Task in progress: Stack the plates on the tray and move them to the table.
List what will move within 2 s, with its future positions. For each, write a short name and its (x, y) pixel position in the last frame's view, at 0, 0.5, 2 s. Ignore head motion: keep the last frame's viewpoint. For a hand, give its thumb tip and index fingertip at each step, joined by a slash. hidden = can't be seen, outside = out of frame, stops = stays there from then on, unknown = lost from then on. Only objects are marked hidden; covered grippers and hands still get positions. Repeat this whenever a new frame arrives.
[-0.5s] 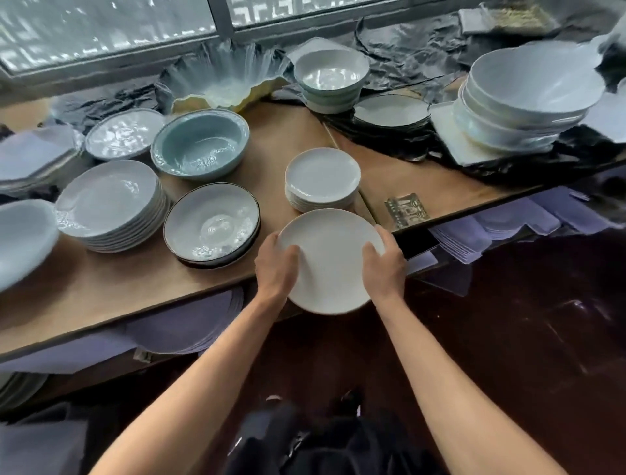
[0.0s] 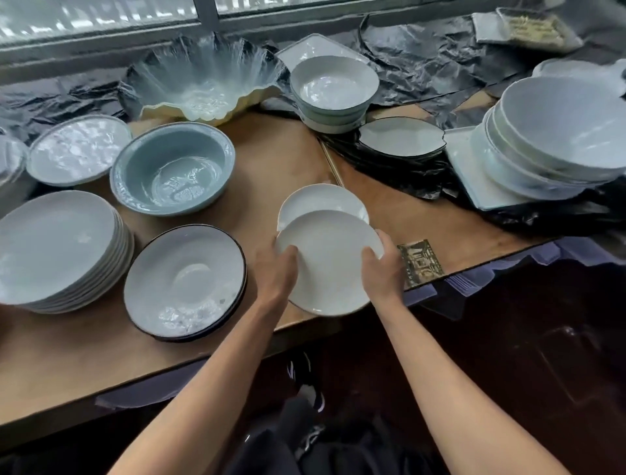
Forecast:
small round white plate: (329, 262) (327, 224) (324, 218)
left hand: (293, 251)/(296, 239) (294, 215)/(290, 201) (295, 209)/(291, 194)
right hand: (369, 250)/(364, 229) (360, 215)/(358, 200) (355, 208)/(355, 195)

